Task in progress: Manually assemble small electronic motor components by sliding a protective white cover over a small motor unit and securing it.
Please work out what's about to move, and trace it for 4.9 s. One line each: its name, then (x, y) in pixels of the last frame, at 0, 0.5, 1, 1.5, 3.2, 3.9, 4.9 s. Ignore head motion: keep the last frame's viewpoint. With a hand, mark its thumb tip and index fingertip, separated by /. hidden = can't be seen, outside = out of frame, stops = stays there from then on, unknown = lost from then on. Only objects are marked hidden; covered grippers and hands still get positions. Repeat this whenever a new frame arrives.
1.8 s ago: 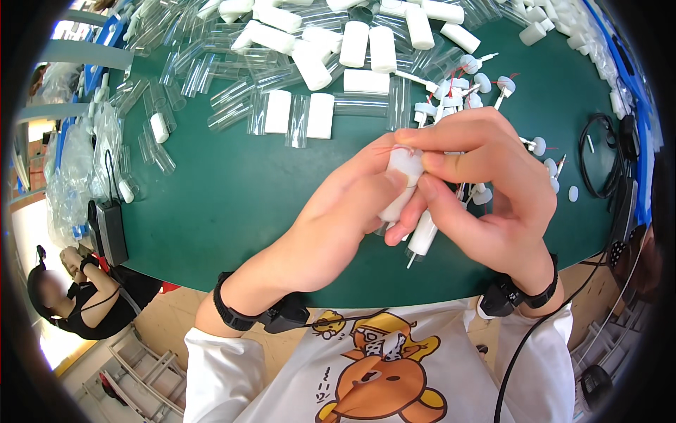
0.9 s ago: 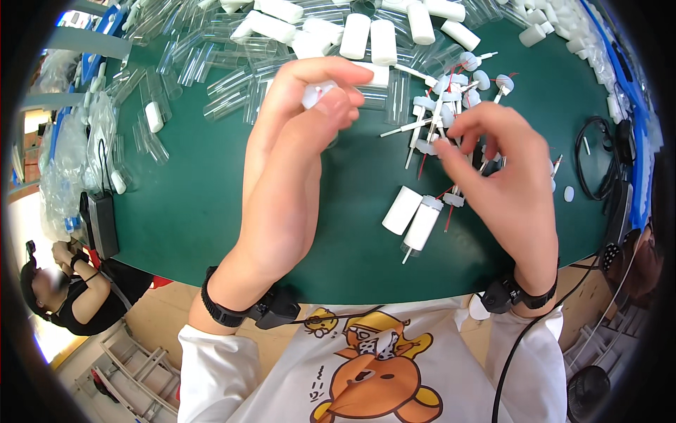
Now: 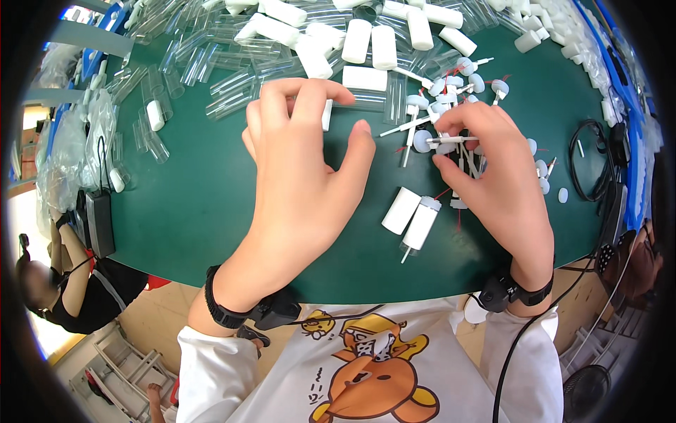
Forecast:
assembled white motor unit with red wires: (335, 175) (341, 206) stops
grey-capped motor shaft with red wires: (448, 141) (482, 88) (483, 101) (480, 144) (435, 162) (503, 121) (519, 133)
white cylindrical cover: (326, 114) (330, 114) (391, 122) (403, 154) (426, 195) (462, 128) (478, 140)
clear plastic tube: (365, 102) (365, 102) hidden hidden hidden (342, 164) (399, 154)
left hand: (346, 132)/(343, 105) (318, 134)/(330, 108) (384, 131)/(385, 70) (405, 146)/(401, 105) (412, 202)/(421, 144) (368, 139)/(367, 122) (394, 174)/(416, 131)
right hand: (450, 158)/(452, 129) (495, 107)/(490, 72) (503, 95)/(465, 57) (503, 108)/(431, 86) (452, 172)/(426, 141) (481, 128)/(471, 91) (473, 162)/(487, 114)

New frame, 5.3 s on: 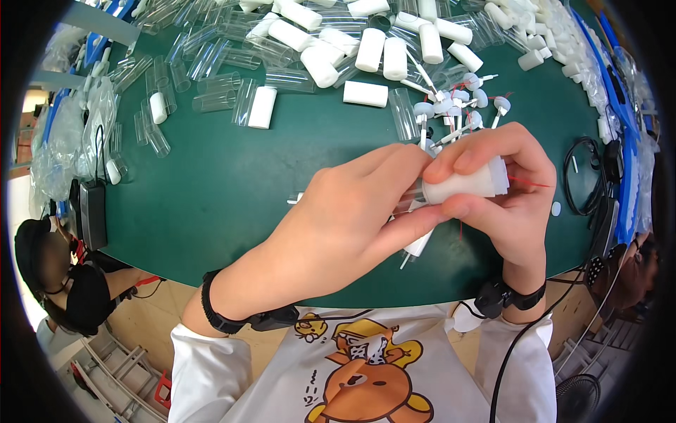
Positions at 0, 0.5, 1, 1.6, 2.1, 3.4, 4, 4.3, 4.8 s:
grey-capped motor shaft with red wires: (497, 176) (501, 189) (478, 187) (434, 147) (413, 166) (383, 209) stops
white cylindrical cover: (459, 183) (463, 206) (441, 207) (421, 183) (401, 200) (376, 183) stops
clear plastic tube: (412, 196) (418, 227) (399, 235) (402, 224) (395, 223) (376, 177) stops
grey-capped motor shaft with red wires: hidden hidden hidden hidden hidden hidden (455, 157) (457, 136) (472, 116)
left hand: (431, 215)/(416, 185) (447, 250)/(439, 213) (450, 251)/(455, 207) (410, 153)/(452, 186) (408, 154)/(444, 170) (395, 144)/(415, 143) (378, 147)/(391, 129) (364, 137)/(364, 99) (361, 128)/(337, 72)
right hand: (443, 215)/(470, 165) (458, 226)/(467, 174) (438, 250)/(437, 182) (470, 169)/(470, 141) (446, 185)/(438, 163) (478, 133)/(473, 110) (446, 167)/(441, 127) (452, 149)/(458, 110) (484, 127)/(461, 93)

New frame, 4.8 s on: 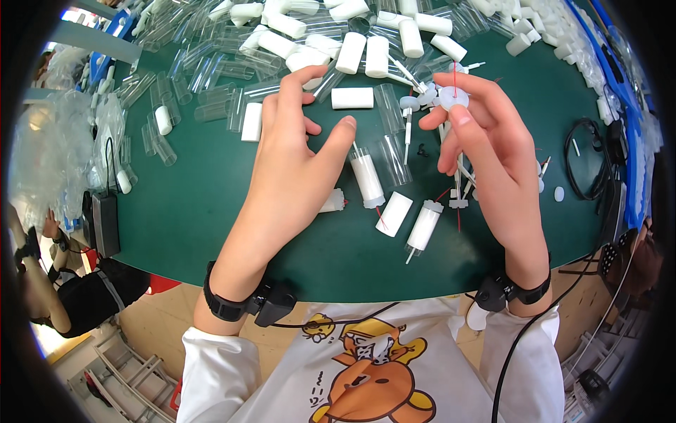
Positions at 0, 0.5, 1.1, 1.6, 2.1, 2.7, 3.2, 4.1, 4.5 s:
grey-capped motor shaft with red wires: (452, 103) (454, 115) (445, 122) (435, 126) (425, 129) (460, 149) (456, 162) (433, 164) (427, 164)
white cylindrical cover: (301, 66) (301, 70) (319, 76) (306, 79) (361, 97) (395, 135) (406, 138) (397, 145) (401, 158)
left hand: (348, 125)/(322, 75) (340, 117)/(329, 81) (341, 117)/(322, 70) (329, 111)/(314, 83) (361, 118)/(345, 79) (393, 179)/(391, 91) (385, 160)/(399, 91) (402, 166)/(397, 107) (394, 167)/(410, 122)
right hand: (463, 111)/(440, 82) (485, 105)/(437, 86) (475, 110)/(426, 92) (464, 108)/(412, 95) (446, 125)/(411, 98) (469, 170)/(452, 100) (468, 195)/(443, 116) (433, 198)/(424, 132) (431, 195)/(423, 137)

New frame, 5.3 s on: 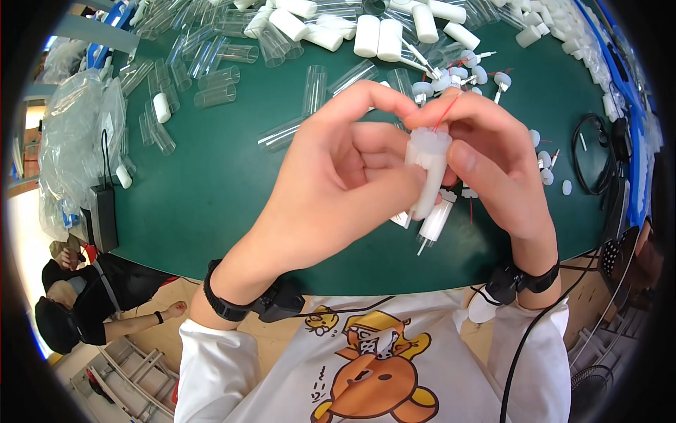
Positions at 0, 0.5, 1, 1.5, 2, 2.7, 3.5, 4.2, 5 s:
grey-capped motor shaft with red wires: (429, 144) (445, 125) (503, 78) (433, 128) (456, 113) (520, 82) (499, 129) (476, 126) (465, 106)
white cylindrical cover: (425, 180) (432, 154) (478, 99) (430, 153) (446, 145) (496, 115) (458, 132) (447, 147) (439, 141)
clear plastic tube: (410, 145) (410, 145) (410, 145) (400, 154) (395, 134) (418, 134) (385, 154) (397, 179) (404, 187)
left hand: (413, 169)/(426, 121) (426, 164)/(421, 128) (376, 90)/(399, 97) (395, 149)/(407, 144) (399, 124)/(392, 113) (407, 150)/(437, 105) (421, 167)/(429, 120) (432, 199)/(424, 161) (417, 131)/(442, 135)
right hand: (460, 152)/(419, 129) (464, 149)/(429, 108) (490, 86)/(476, 65) (428, 147)/(434, 129) (452, 116)/(436, 115) (538, 89)/(478, 57) (459, 153)/(479, 100) (442, 163)/(452, 108) (474, 138)/(468, 71)

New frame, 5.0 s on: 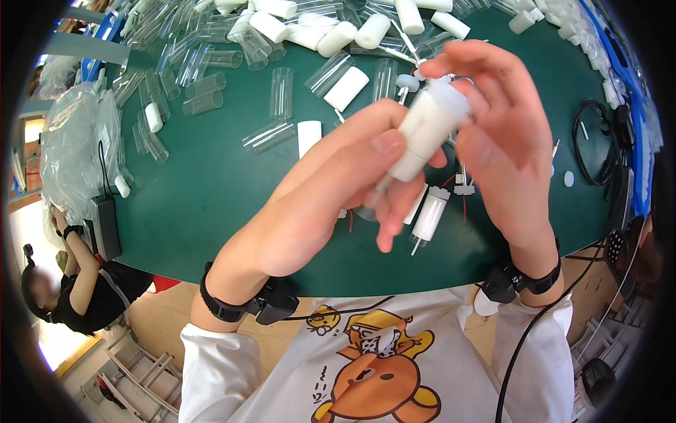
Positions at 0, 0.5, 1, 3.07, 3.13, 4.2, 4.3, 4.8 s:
grey-capped motor shaft with red wires: (448, 98) (419, 102) (417, 116) hidden (395, 161) (408, 142) stops
white cylindrical cover: (421, 137) (406, 143) (406, 154) (371, 166) (377, 160) (384, 136) stops
clear plastic tube: (384, 188) (392, 186) (393, 184) hidden hidden (375, 133) stops
grey-capped motor shaft with red wires: hidden hidden hidden (492, 172) (492, 172) (482, 148) (473, 112) (471, 122)
left hand: (392, 130)/(428, 131) (388, 131)/(432, 109) (394, 131)/(439, 121) (398, 174)/(417, 169) (394, 182)/(421, 161) (333, 117)/(341, 81) (339, 117)/(346, 90) (342, 107)/(329, 97)
right hand: (458, 133)/(450, 60) (453, 136)/(439, 84) (443, 143)/(438, 107) (510, 73)/(479, 70) (506, 75)/(475, 73) (479, 145)/(487, 137) (476, 124)/(484, 118) (452, 116)/(470, 104)

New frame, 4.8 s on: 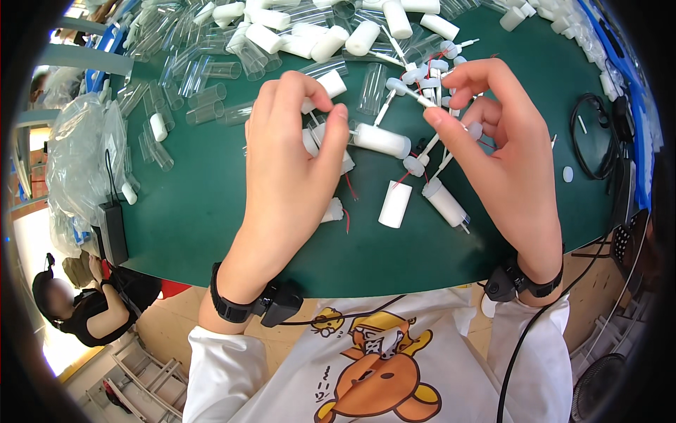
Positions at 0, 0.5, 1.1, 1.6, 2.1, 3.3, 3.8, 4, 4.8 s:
grey-capped motor shaft with red wires: (456, 122) (426, 121) (424, 128) (423, 142) (423, 145) (423, 136) (448, 98) (472, 79) (470, 95)
white cylindrical cover: (325, 89) (318, 87) (366, 100) (377, 117) (393, 142) (405, 163) (415, 122) (449, 104) (427, 97)
clear plastic tube: (322, 69) (322, 69) (322, 69) (322, 69) (322, 69) (322, 69) (322, 69) (322, 69) (343, 101)
left hand: (335, 114)/(322, 105) (336, 99)/(322, 52) (373, 125)/(360, 63) (380, 133)/(370, 72) (394, 159)/(402, 98) (400, 180)/(383, 126) (372, 142)/(379, 103) (349, 125)/(366, 97) (347, 120)/(311, 123)
right hand: (441, 117)/(458, 104) (433, 148)/(423, 107) (441, 141)/(420, 92) (435, 171)/(413, 109) (425, 173)/(422, 119) (457, 142)/(425, 109) (443, 119)/(419, 93) (466, 79)/(437, 76) (438, 106)/(443, 63)

